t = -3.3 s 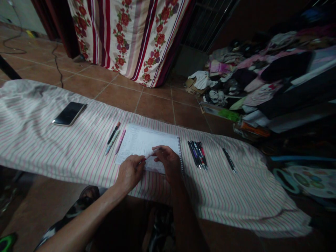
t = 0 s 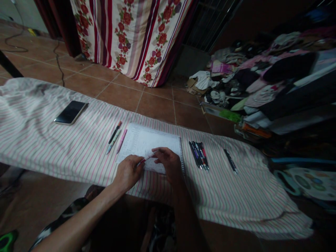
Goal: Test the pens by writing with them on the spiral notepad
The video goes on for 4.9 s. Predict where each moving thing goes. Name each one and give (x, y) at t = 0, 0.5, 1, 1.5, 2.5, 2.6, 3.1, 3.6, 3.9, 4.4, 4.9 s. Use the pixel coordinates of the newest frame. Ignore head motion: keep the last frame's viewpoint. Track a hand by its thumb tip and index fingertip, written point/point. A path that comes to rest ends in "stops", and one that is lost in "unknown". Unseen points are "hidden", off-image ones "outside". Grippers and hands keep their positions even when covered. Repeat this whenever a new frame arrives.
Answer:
right hand: (156, 151)/(154, 151) (156, 152)/(154, 151) (157, 150)/(156, 151) (158, 152)/(157, 148) (152, 158)/(151, 158) (152, 158)/(151, 159) (153, 158)/(152, 163) (154, 155)/(157, 170) (156, 153)/(156, 167) (158, 152)/(156, 149) (155, 156)/(152, 154)

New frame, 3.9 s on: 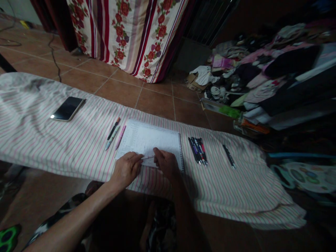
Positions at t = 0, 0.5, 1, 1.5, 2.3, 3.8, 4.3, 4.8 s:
right hand: (155, 149)/(156, 162) (157, 148)/(155, 145) (154, 152)/(152, 150) (154, 151)/(154, 156) (158, 147)/(152, 150) stops

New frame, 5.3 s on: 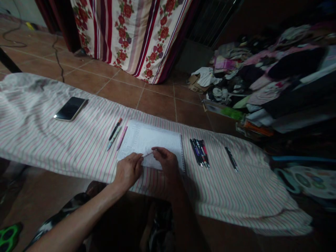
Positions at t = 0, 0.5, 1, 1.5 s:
white pen: (146, 155) (131, 148) (148, 147) (150, 148)
left hand: (142, 159)/(144, 158) (132, 145)/(136, 144) (140, 158)/(144, 160) (139, 178)/(144, 169)
right hand: (154, 151)/(152, 149) (138, 158)/(134, 149) (147, 149)/(145, 145) (149, 144)/(147, 142)

